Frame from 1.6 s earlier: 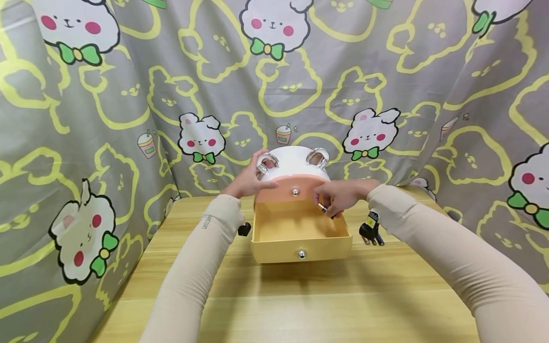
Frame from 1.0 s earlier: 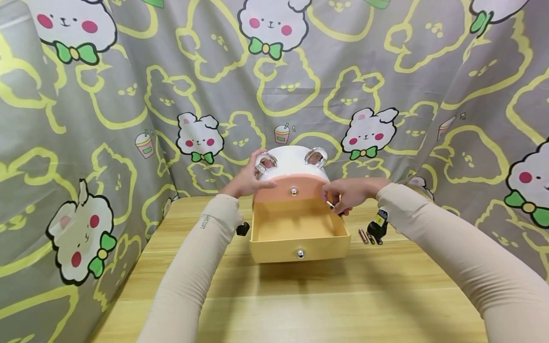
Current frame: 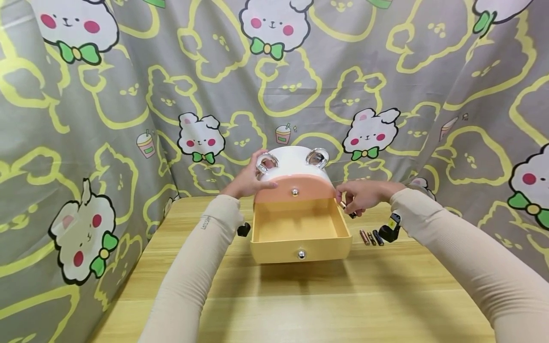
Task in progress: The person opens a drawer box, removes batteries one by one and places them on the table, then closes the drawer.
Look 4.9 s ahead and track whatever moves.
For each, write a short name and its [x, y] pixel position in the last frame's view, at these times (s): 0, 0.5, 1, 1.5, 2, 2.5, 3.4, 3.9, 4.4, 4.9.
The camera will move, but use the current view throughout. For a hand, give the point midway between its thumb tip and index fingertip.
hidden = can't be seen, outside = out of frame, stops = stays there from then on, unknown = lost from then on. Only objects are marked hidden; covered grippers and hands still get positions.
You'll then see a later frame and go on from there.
black and gold battery: [348, 211] [353, 213] [355, 220] [356, 227] [356, 234] stops
right hand: [344, 209] [349, 213] [352, 218] [353, 225] [355, 232] [355, 236] [355, 237] [355, 234] [349, 217] [328, 233]

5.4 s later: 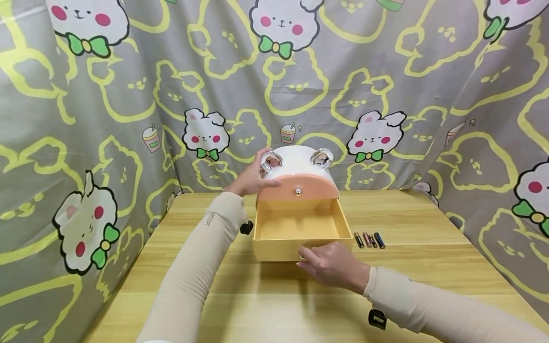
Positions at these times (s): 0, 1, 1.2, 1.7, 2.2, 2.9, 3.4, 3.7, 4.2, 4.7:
yellow drawer: [302, 234] [303, 227] [302, 223] [300, 219] [299, 214] stops
right hand: [300, 261] [302, 242] [299, 236] [296, 230] [296, 219] [296, 214] [302, 224] [299, 231] stops

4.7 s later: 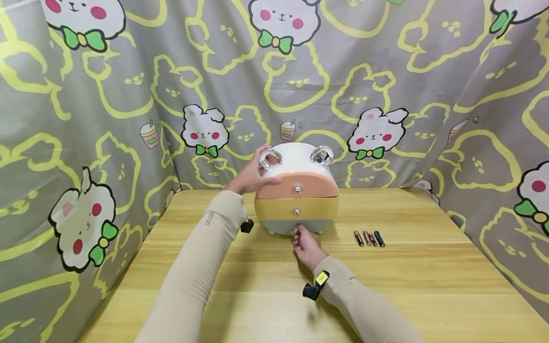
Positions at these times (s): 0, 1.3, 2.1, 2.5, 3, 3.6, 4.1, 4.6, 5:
gray-green drawer: [297, 226] [297, 230] [298, 236] [299, 239] [300, 244] [301, 247] stops
left hand: [276, 163] [275, 171] [274, 173] [280, 176] [280, 180] stops
right hand: [295, 230] [296, 235] [299, 247] [299, 251] [300, 259] [302, 264] [300, 268] stops

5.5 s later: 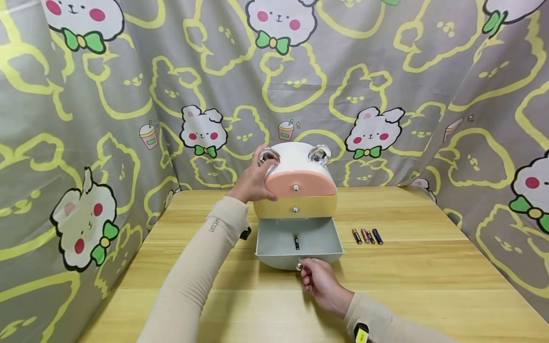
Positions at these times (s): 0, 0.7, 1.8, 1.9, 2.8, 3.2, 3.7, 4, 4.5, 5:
right hand: [300, 265] [303, 257] [293, 233] [292, 231] [293, 237] [296, 244] [293, 243] [291, 247] [297, 252] [299, 254]

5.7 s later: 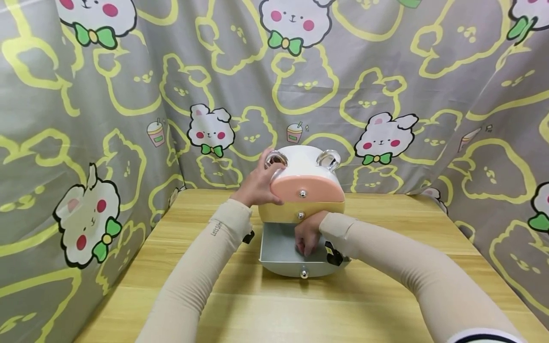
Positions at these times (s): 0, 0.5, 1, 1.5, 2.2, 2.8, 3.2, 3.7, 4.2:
black battery: [301, 251] [300, 249] [298, 247] [300, 245] [306, 243] [310, 240] [312, 238] [314, 236] [318, 235]
right hand: [310, 258] [309, 257] [307, 250] [306, 250] [310, 243] [309, 243] [310, 237] [312, 237] [320, 243]

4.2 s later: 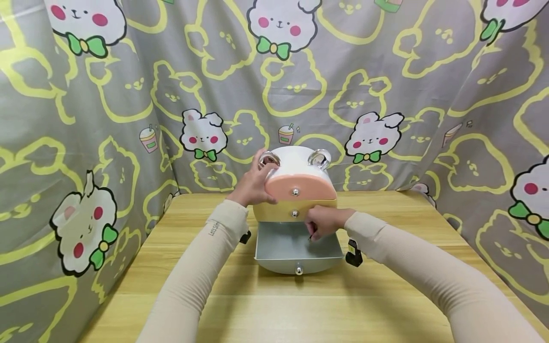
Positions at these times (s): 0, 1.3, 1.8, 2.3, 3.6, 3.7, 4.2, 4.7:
black battery: [311, 232] [318, 226] [329, 224] [338, 223] [347, 237] [347, 239] [347, 244] [347, 245]
right hand: [313, 240] [318, 233] [326, 231] [335, 226] [344, 234] [344, 235] [345, 241] [344, 242]

